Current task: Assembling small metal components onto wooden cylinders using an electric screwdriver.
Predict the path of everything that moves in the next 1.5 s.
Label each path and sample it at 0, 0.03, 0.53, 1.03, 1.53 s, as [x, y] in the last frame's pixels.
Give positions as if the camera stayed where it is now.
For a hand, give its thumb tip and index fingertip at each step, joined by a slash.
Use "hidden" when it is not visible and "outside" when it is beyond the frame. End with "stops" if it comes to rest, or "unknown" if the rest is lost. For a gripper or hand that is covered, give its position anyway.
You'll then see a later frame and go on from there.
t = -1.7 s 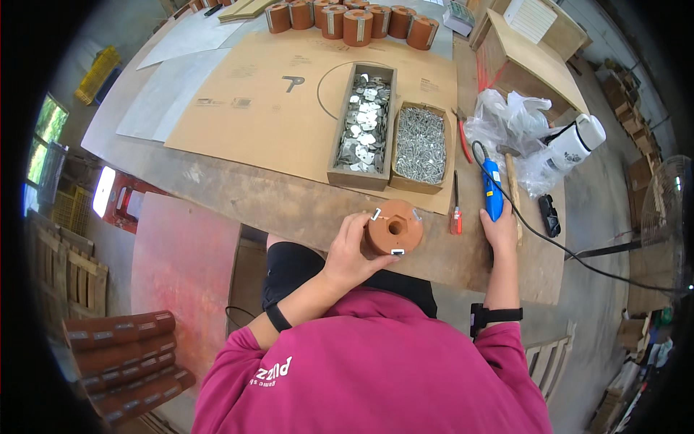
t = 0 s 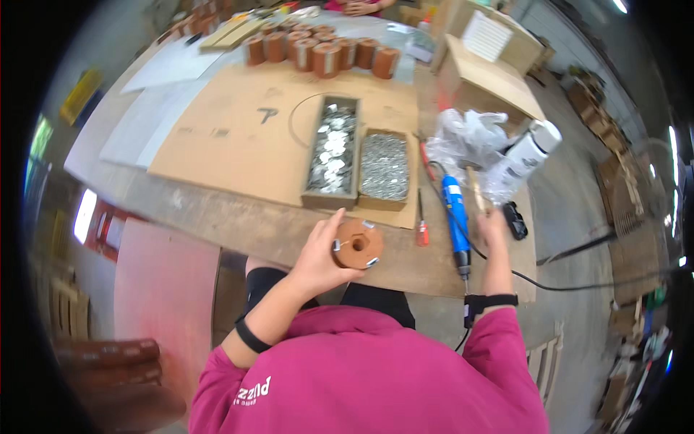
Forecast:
wooden-handled hammer: [479, 200] [482, 199] [474, 204] [398, 243] [384, 245]
left hand: [360, 272]/[345, 209] [363, 271]/[343, 209] [372, 264]/[327, 212] [376, 263]/[346, 217] [378, 260]/[341, 216]
right hand: [474, 219]/[477, 214] [480, 217]/[484, 211] [461, 272]/[460, 245] [417, 290]/[419, 255] [411, 293]/[407, 253]

